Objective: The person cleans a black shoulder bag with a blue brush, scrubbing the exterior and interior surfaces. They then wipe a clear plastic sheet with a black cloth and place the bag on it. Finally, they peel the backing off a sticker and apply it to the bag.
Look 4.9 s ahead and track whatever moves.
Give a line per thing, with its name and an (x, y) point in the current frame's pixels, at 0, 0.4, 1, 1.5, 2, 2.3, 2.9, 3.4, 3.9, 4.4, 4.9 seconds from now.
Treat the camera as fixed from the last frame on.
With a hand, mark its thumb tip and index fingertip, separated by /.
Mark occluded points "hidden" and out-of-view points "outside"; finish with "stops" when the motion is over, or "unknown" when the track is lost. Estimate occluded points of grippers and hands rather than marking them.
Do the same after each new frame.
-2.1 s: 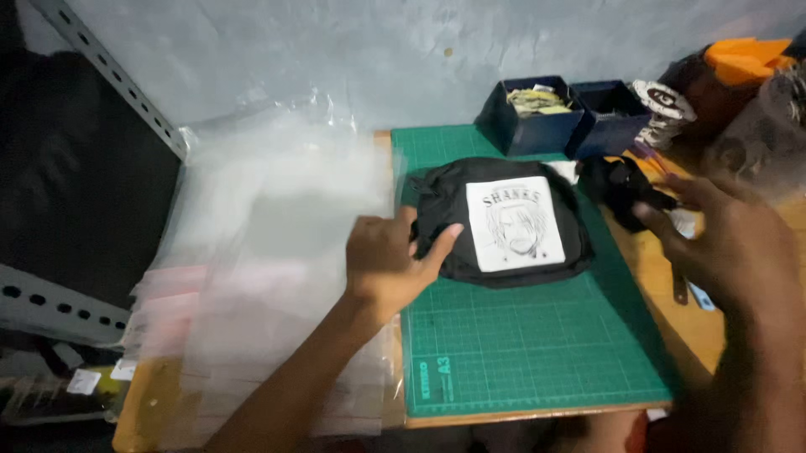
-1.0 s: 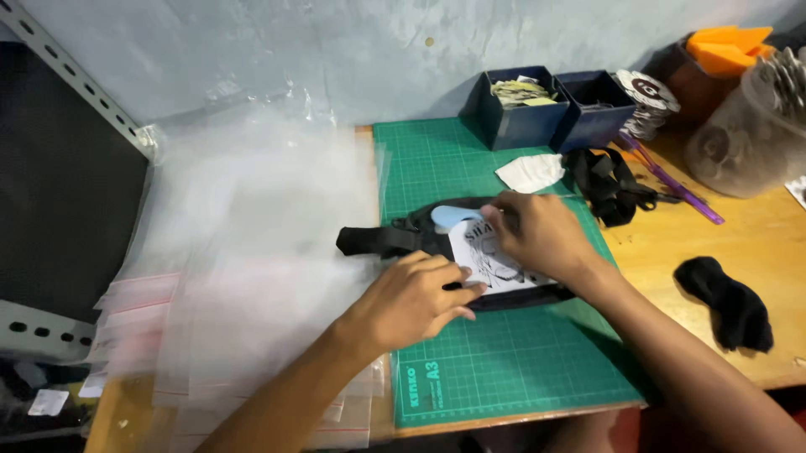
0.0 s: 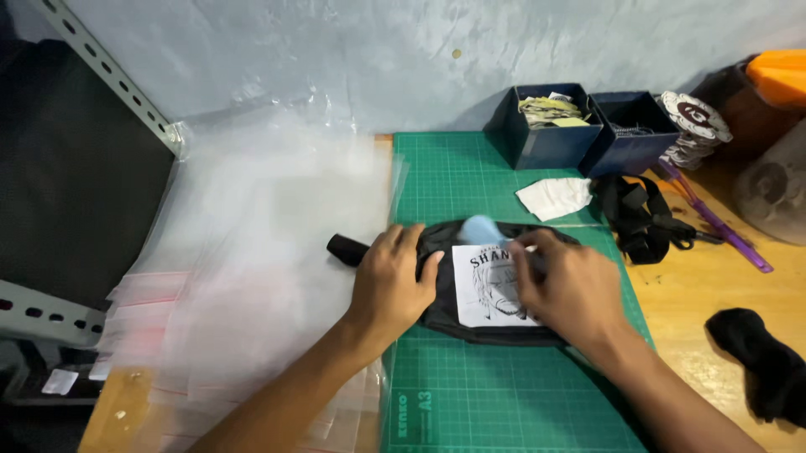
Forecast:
black bag with white Shanks patch: (491, 284) (492, 290) (492, 281) (498, 278) (495, 272) (497, 267) (501, 261) (485, 244) (521, 251) (534, 256) (518, 263)
light blue brush: (506, 244) (492, 252) (534, 222) (551, 214) (523, 227) (579, 197) (616, 202) (605, 187) (695, 163) (711, 162) (549, 227)
left hand: (439, 254)/(422, 225) (428, 252)/(422, 240) (424, 249)/(423, 243) (422, 253)/(420, 240) (421, 246)/(418, 234) (416, 247)/(416, 239) (408, 240)/(413, 239) (398, 231)/(398, 232) (422, 246)/(424, 246) (448, 259)/(447, 255) (474, 296)/(439, 254)
right hand: (517, 254)/(525, 246) (503, 266)/(510, 260) (541, 235)/(550, 234) (562, 217)/(561, 226) (538, 242)/(531, 239) (582, 206)/(595, 215) (588, 210)/(613, 227) (562, 224)/(595, 210) (623, 185)/(656, 219) (631, 180)/(648, 210) (573, 225)/(566, 260)

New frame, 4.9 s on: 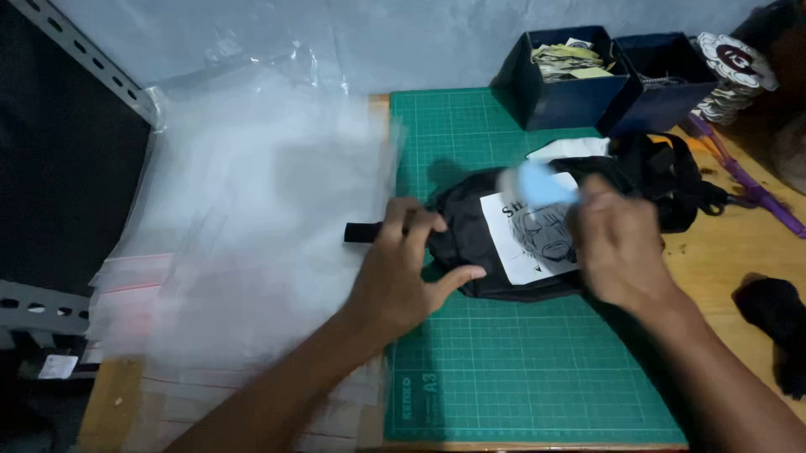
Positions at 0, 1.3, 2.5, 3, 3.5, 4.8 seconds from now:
black bag with white Shanks patch: (529, 237) (537, 217) (529, 226) (517, 211) (519, 208) (497, 183)
light blue brush: (564, 195) (505, 225) (569, 232) (615, 203) (622, 192) (673, 139)
left hand: (480, 274)/(442, 228) (440, 233)/(435, 233) (502, 290)/(490, 256) (465, 258)/(455, 245) (429, 232)/(460, 236) (452, 244)/(424, 216)
right hand: (593, 193)/(582, 232) (505, 236)/(522, 240) (565, 232)/(580, 234) (613, 199)/(644, 206) (625, 186)/(650, 207) (614, 179)/(634, 187)

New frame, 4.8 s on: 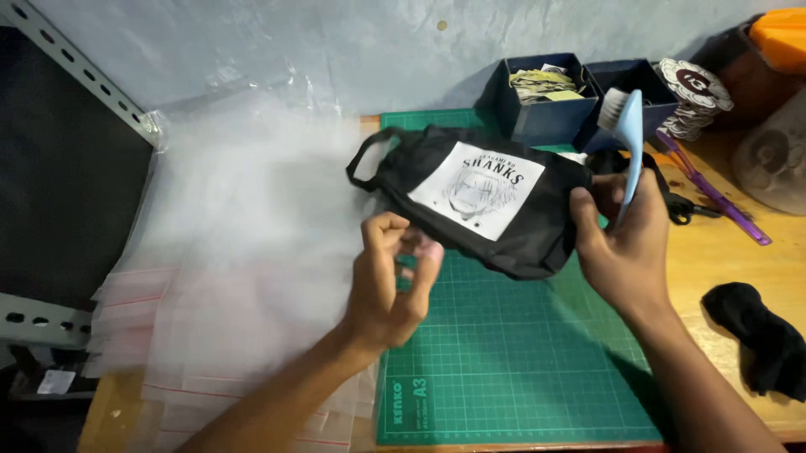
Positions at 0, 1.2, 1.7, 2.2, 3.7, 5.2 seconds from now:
black bag with white Shanks patch: (479, 196) (436, 171) (448, 161) (489, 230) (493, 261) (491, 179)
light blue brush: (632, 154) (523, 233) (535, 226) (476, 292) (543, 197) (621, 189)
left hand: (436, 253)/(410, 228) (432, 263)/(404, 211) (436, 261)/(412, 203) (418, 252)/(442, 220) (423, 240)/(436, 257) (481, 285)/(464, 260)
right hand: (583, 190)/(602, 197) (514, 219)/(544, 242) (535, 214)/(560, 243) (472, 296)/(491, 291) (542, 202)/(564, 211) (521, 230)/(581, 225)

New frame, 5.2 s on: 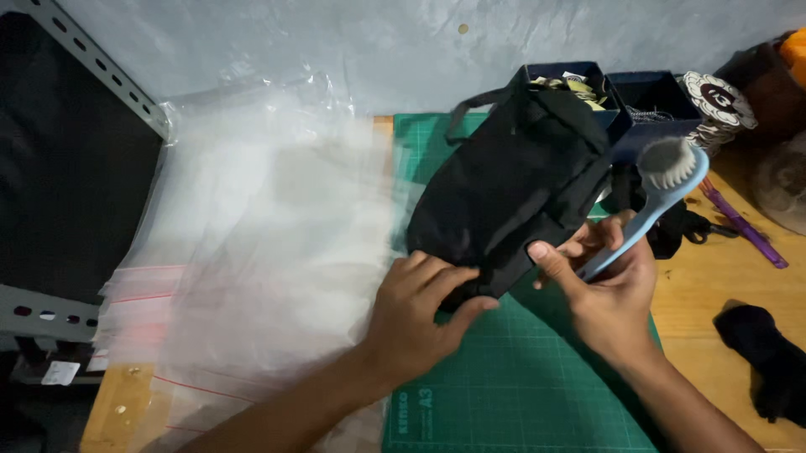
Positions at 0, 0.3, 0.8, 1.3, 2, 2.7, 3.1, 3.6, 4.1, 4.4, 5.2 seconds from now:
black bag with white Shanks patch: (510, 195) (517, 205) (552, 207) (531, 168) (527, 190) (529, 199) (527, 203) (512, 191) (546, 215) (574, 174) (486, 198)
light blue brush: (645, 214) (624, 217) (653, 221) (591, 227) (616, 217) (609, 223) (500, 281) (552, 251) (671, 186) (724, 229) (627, 251)
left hand: (495, 303)/(478, 276) (476, 287)/(460, 280) (487, 295)/(457, 280) (469, 275)/(453, 266) (484, 293)/(436, 280) (456, 266)/(438, 265) (436, 262)/(429, 256) (444, 265)/(423, 258) (464, 289)/(444, 286) (458, 278)/(459, 274) (467, 288)/(457, 283)
right hand: (538, 247)/(600, 247) (515, 261)/(558, 244) (522, 244)/(580, 273) (496, 276)/(551, 261) (513, 262)/(574, 255) (509, 262)/(571, 259) (522, 279)/(531, 297) (569, 262)/(577, 263) (617, 213)/(617, 208) (605, 218)/(670, 250) (510, 276)/(574, 293)

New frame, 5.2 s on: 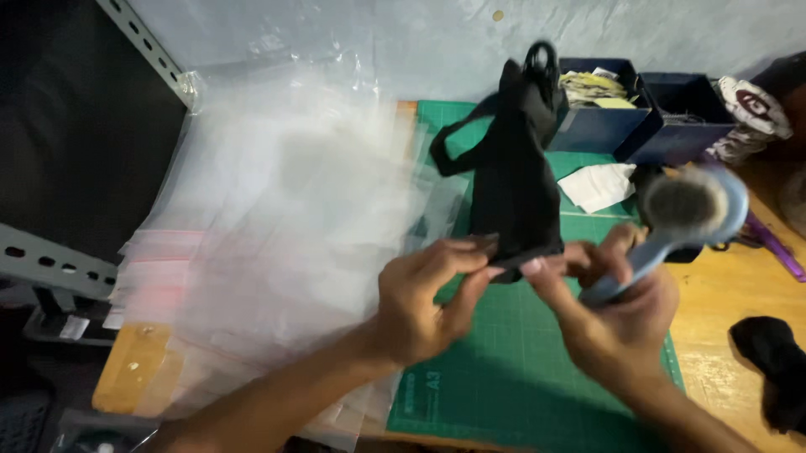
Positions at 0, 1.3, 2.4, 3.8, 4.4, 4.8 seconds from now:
black bag with white Shanks patch: (516, 182) (581, 134) (605, 159) (530, 149) (508, 170) (523, 207)
light blue brush: (657, 245) (726, 132) (789, 115) (615, 178) (511, 221) (612, 152)
left hand: (490, 270)/(481, 265) (556, 121)/(552, 126) (638, 111)/(592, 134) (509, 164)/(495, 189) (434, 204)/(448, 214) (459, 233)/(479, 191)
right hand: (532, 264)/(598, 284) (588, 150)/(660, 179) (655, 124)/(713, 154) (521, 218)/(576, 214) (539, 225)/(534, 252) (617, 146)/(638, 192)

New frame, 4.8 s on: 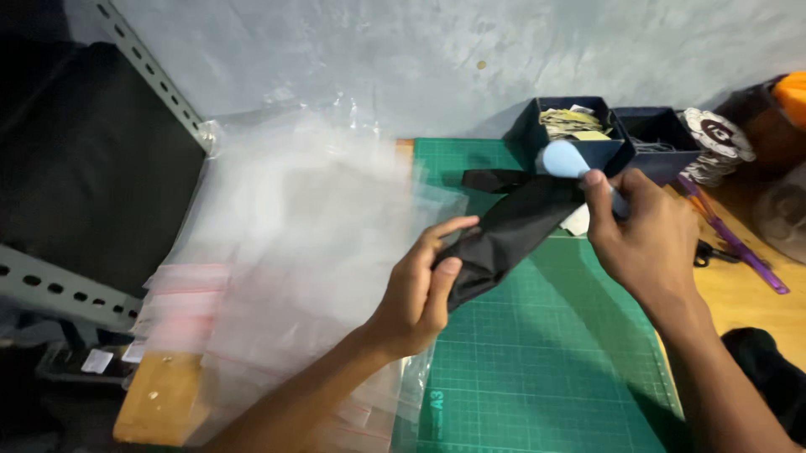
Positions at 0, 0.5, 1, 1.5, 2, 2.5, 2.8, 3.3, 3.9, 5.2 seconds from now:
black bag with white Shanks patch: (510, 233) (483, 226) (471, 221) (511, 242) (522, 240) (478, 223) (488, 217) (485, 212) (508, 211) (459, 211)
light blue brush: (589, 181) (553, 204) (562, 200) (644, 158) (665, 155) (526, 217) (581, 181) (590, 175) (570, 262) (535, 252)
left hand: (454, 258)/(471, 220) (458, 254)/(453, 228) (444, 252)/(433, 232) (466, 290)/(435, 289) (467, 274)/(439, 278) (459, 260)/(432, 219) (461, 259)/(435, 224) (456, 269)/(431, 215) (469, 276)/(455, 236) (469, 274)/(429, 211)
right hand: (593, 176)/(616, 216) (556, 206)/(577, 230) (568, 202)/(582, 223) (582, 190)/(571, 167) (595, 187)/(652, 205) (539, 224)/(546, 246) (587, 181)/(605, 212) (598, 187)/(605, 204) (540, 221)/(585, 250) (469, 292)/(486, 231)

